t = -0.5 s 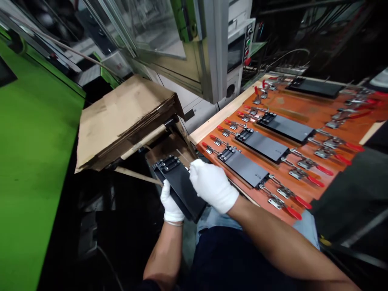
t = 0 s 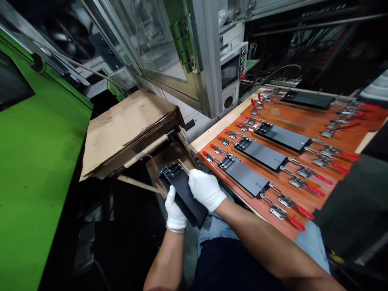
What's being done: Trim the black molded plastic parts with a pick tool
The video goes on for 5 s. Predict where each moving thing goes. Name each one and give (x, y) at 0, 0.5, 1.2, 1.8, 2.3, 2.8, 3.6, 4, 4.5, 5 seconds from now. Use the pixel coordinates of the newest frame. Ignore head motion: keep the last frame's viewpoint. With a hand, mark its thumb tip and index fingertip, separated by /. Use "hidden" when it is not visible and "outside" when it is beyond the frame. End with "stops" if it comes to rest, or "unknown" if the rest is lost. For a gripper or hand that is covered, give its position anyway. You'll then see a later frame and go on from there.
black molded plastic panel: (184, 194) (187, 193) (183, 194) (187, 197) (192, 193) (184, 191) (190, 189) (187, 188) (190, 189) (181, 181)
thin metal pick tool: (186, 169) (185, 167) hidden hidden (193, 169) (179, 176) (198, 165) (191, 168) (191, 170) (181, 173)
left hand: (174, 186)/(179, 180) (176, 183)/(185, 180) (171, 185)/(187, 181) (172, 185)/(187, 179) (178, 181)/(190, 177) (181, 184)/(189, 194) (189, 179)/(191, 176) (184, 181)/(192, 186) (183, 181)/(189, 182) (182, 177)/(182, 176)

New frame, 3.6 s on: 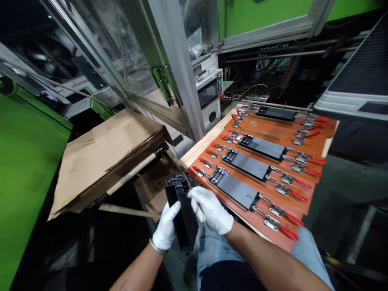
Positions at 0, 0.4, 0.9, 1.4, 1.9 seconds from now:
black molded plastic panel: (182, 213) (179, 212) (182, 214) (172, 205) (160, 201)
thin metal pick tool: (189, 185) (181, 190) (181, 192) (171, 197) (180, 207)
left hand: (180, 202)/(182, 197) (175, 205)/(184, 209) (174, 205)/(181, 204) (173, 200)/(173, 198) (168, 200)/(143, 187)
right hand: (190, 189)/(188, 199) (184, 193)/(184, 203) (183, 192)/(183, 201) (176, 204)/(176, 214) (185, 212)/(187, 227)

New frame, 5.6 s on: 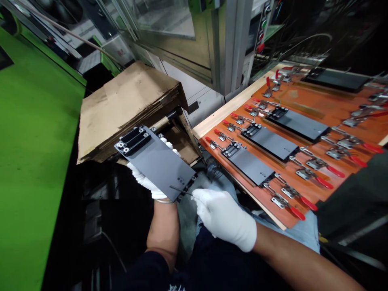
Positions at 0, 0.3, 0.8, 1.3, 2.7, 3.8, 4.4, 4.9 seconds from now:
black molded plastic panel: (156, 163) (153, 166) (156, 166) hidden (164, 162) (172, 158) (167, 157) (167, 157)
thin metal pick tool: (186, 192) (189, 200) (177, 219) hidden (192, 186) (205, 184) (197, 188) (193, 198)
right hand: (199, 202)/(198, 209) (195, 207)/(196, 215) (196, 225)/(198, 230) unknown

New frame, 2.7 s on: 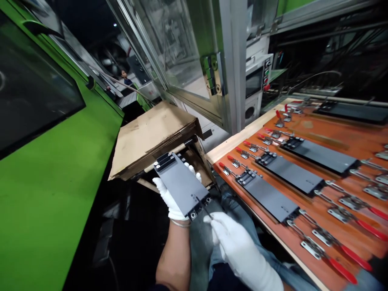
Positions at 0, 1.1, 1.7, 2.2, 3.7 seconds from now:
black molded plastic panel: (182, 185) (190, 182) (186, 181) (186, 181) (192, 183)
thin metal pick tool: (207, 212) (220, 211) (212, 214) (208, 224) (212, 206)
left hand: (156, 178)/(177, 163) (176, 176)/(184, 159) (176, 180)/(183, 159) (176, 179)/(182, 160) (178, 171)/(195, 165)
right hand: (212, 221)/(206, 227) (229, 218)/(220, 215) (224, 223)/(212, 219) (223, 225)/(209, 221) (236, 211)/(218, 212)

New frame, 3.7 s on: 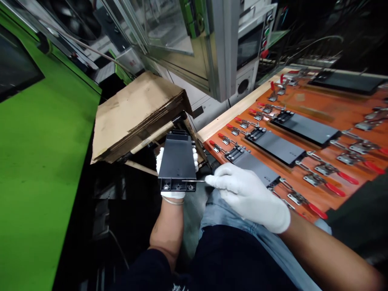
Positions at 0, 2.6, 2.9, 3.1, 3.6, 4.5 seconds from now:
black molded plastic panel: (178, 161) hidden (186, 158) (169, 155) (155, 158) (155, 157)
thin metal pick tool: (198, 181) (192, 177) (197, 181) (208, 183) (207, 185) (196, 191)
right hand: (220, 183)/(204, 185) (206, 180)/(193, 181) (213, 184)/(201, 187) (227, 192)/(210, 187) (222, 196)/(210, 196) (210, 203)/(197, 201)

